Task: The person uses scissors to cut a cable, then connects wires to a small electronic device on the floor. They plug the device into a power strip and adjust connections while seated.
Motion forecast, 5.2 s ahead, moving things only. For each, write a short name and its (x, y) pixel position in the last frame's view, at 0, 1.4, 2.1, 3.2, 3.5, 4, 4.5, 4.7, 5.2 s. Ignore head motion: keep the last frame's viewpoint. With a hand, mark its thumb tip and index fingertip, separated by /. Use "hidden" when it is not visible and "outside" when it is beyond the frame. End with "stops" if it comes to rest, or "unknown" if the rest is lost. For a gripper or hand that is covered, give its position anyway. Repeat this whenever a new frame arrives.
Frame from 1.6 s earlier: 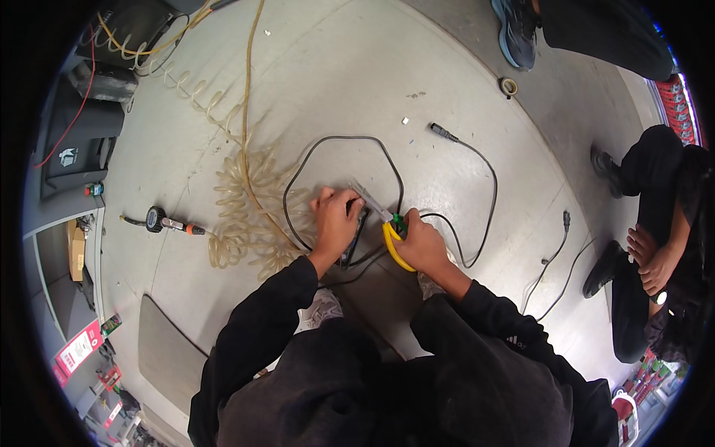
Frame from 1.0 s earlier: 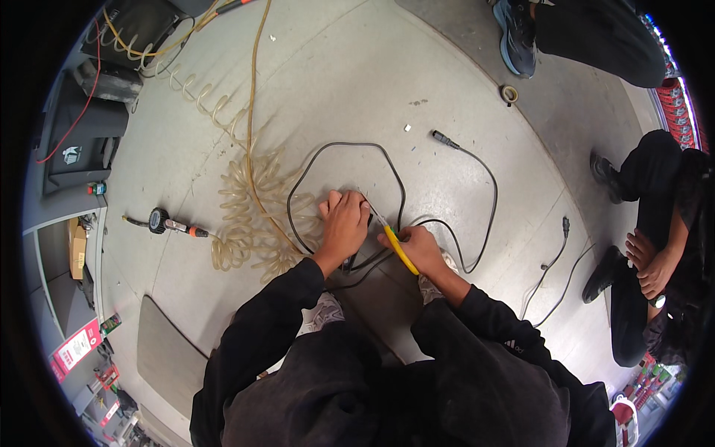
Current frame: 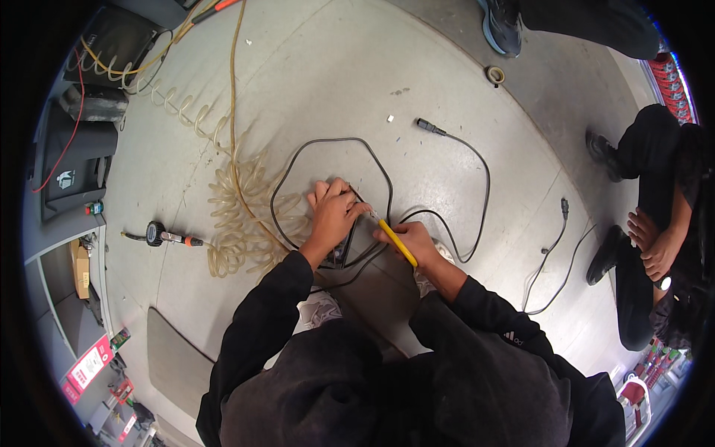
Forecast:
scissors with yellow and green handles: (381, 223) (381, 219) (396, 204) (380, 214) (380, 217) (379, 220) (428, 176) (452, 161) (455, 160)
left hand: (370, 209)/(350, 210) (371, 197)/(344, 208) (351, 200)/(349, 200) (354, 198)/(353, 192) (362, 199)/(356, 198) (369, 206)/(346, 210) (372, 216)/(346, 223) (367, 212)/(345, 222) (353, 210)/(350, 212)
right hand: (374, 233)/(384, 243) (373, 225)/(380, 236) (384, 215)/(399, 222) (371, 228)/(394, 227) (370, 229)/(389, 240) (369, 228)/(380, 245) (413, 185)/(422, 202) (442, 174)/(461, 180) (436, 178)/(439, 168)

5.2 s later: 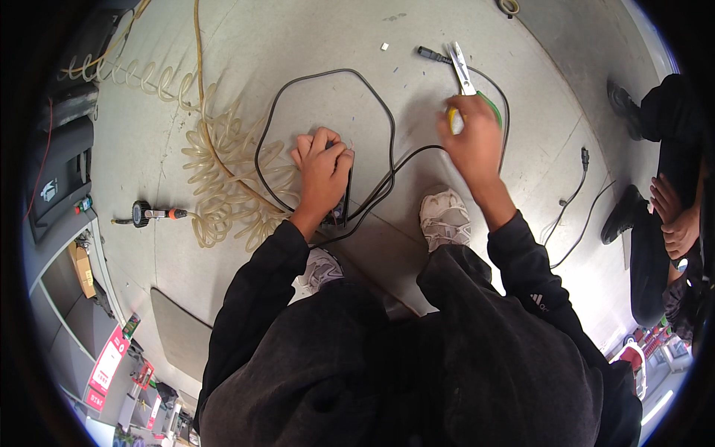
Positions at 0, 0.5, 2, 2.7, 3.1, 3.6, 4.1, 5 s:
scissors with yellow and green handles: (469, 93) (468, 92) (468, 92) (468, 92) (468, 92) (468, 92) (469, 92) (385, 172)
left hand: (348, 155)/(345, 157) (350, 155)/(348, 153) (358, 157)/(359, 156) (356, 151)/(358, 151) (358, 152)/(358, 151) (355, 153)/(357, 155) (364, 157)/(360, 155) (348, 153)/(350, 156)
right hand: (445, 114)/(449, 103) (361, 151)/(363, 145) (428, 69)/(429, 82) (366, 151)/(369, 146) (365, 149)/(369, 149) (465, 87)/(472, 99) (465, 118)/(487, 112) (368, 197)/(405, 186)

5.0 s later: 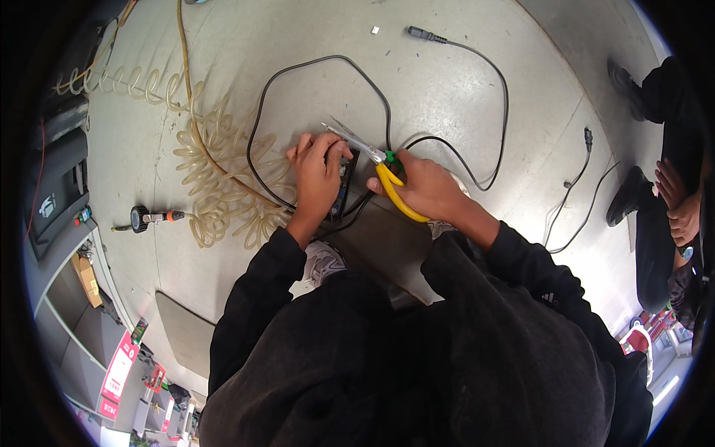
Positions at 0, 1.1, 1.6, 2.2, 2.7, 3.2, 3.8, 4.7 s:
scissors with yellow and green handles: (381, 160) (379, 160) (379, 167) (379, 168) (420, 131) (384, 158) (381, 155) (369, 159)
left hand: (342, 142)/(345, 145) (344, 142)/(344, 153) (367, 154)/(342, 153) (367, 154)/(335, 161) (363, 158)/(329, 168) (339, 147)/(343, 145) (336, 142)/(338, 140) (332, 141)/(337, 151)
right hand: (366, 186)/(403, 173) (366, 185)/(403, 172) (367, 175)/(397, 200) (370, 171)/(388, 195) (411, 135)/(416, 166) (372, 178)/(404, 173) (370, 177)/(404, 173) (356, 182)/(393, 175)

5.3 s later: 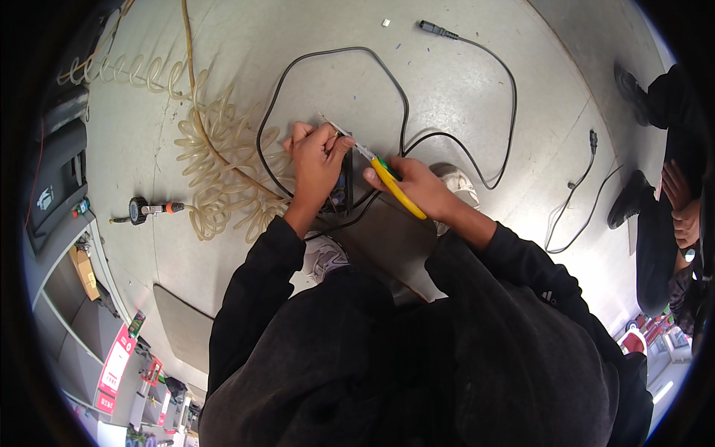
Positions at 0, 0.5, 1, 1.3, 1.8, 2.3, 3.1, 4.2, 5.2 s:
scissors with yellow and green handles: (374, 160) (376, 159) (460, 87) (470, 90) (464, 93) stops
left hand: (359, 140)/(333, 149) (360, 137)/(331, 151) (367, 147)/(330, 161) (357, 145)/(338, 154) (343, 140)/(346, 141) (348, 144)/(348, 137) (347, 135)/(347, 135) (349, 144)/(342, 144) (348, 147)/(344, 145)
right hand: (359, 177)/(389, 187) (364, 171)/(386, 179) (440, 96)/(468, 118) (460, 107)/(485, 104) (381, 128)/(381, 117) (363, 139)/(362, 135) (363, 139)/(365, 132) (358, 145)/(364, 138) (368, 136)/(372, 128)

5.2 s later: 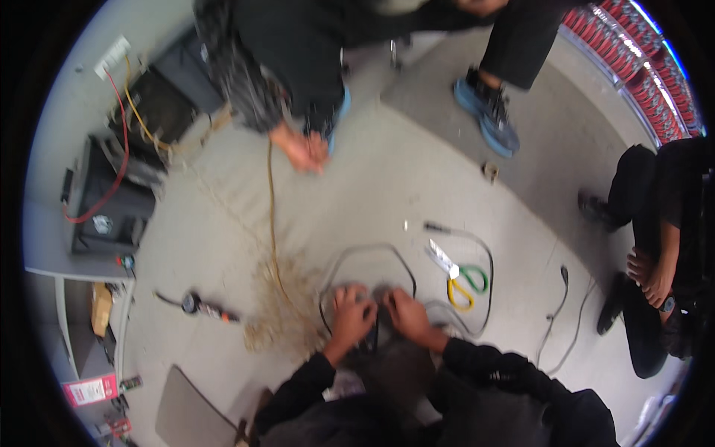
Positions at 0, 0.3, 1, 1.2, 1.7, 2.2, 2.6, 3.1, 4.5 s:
scissors with yellow and green handles: (455, 272) (452, 270) (463, 268) (440, 293) (404, 305) (405, 306) (405, 306) (409, 301) (451, 270)
left hand: (373, 309)/(370, 308) (371, 306)/(369, 304) (374, 307)/(371, 306) (374, 305)/(369, 303) (374, 306)/(371, 305) (374, 306)/(370, 305) (375, 306)/(371, 305) (375, 307)/(371, 306) (353, 302)/(352, 305)
right hand: (387, 303)/(390, 297) (460, 279)/(466, 270) (467, 288)/(480, 275) (444, 306)/(458, 292) (412, 321)/(426, 302) (414, 321)/(427, 301) (413, 320)/(426, 304) (418, 313)/(430, 300) (415, 323)/(413, 313)

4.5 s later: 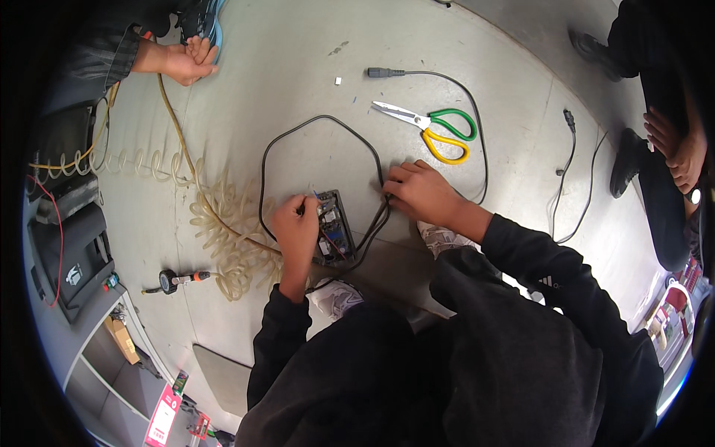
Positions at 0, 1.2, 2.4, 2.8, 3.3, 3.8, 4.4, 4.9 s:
open black charger with circuit board: (332, 227) (339, 223) (322, 219) (322, 218) (320, 213) (319, 216) (318, 214) (321, 209)
long black power cord: (481, 201) (481, 201) (481, 201) (481, 201) (491, 185) (492, 183) (512, 159) (524, 142)
left hand: (310, 199)/(312, 203) (332, 211)/(295, 181) (320, 210)/(308, 198) (328, 204)/(310, 182) (267, 197)/(263, 193) (320, 206)/(301, 195) (328, 202)/(288, 180) (339, 218)/(304, 180)
right hand: (396, 202)/(390, 190) (553, 149)/(556, 151) (450, 110)/(449, 104) (370, 244)/(365, 236) (357, 265)/(354, 253) (366, 253)/(365, 250) (380, 230)/(381, 216) (383, 187)/(380, 188)

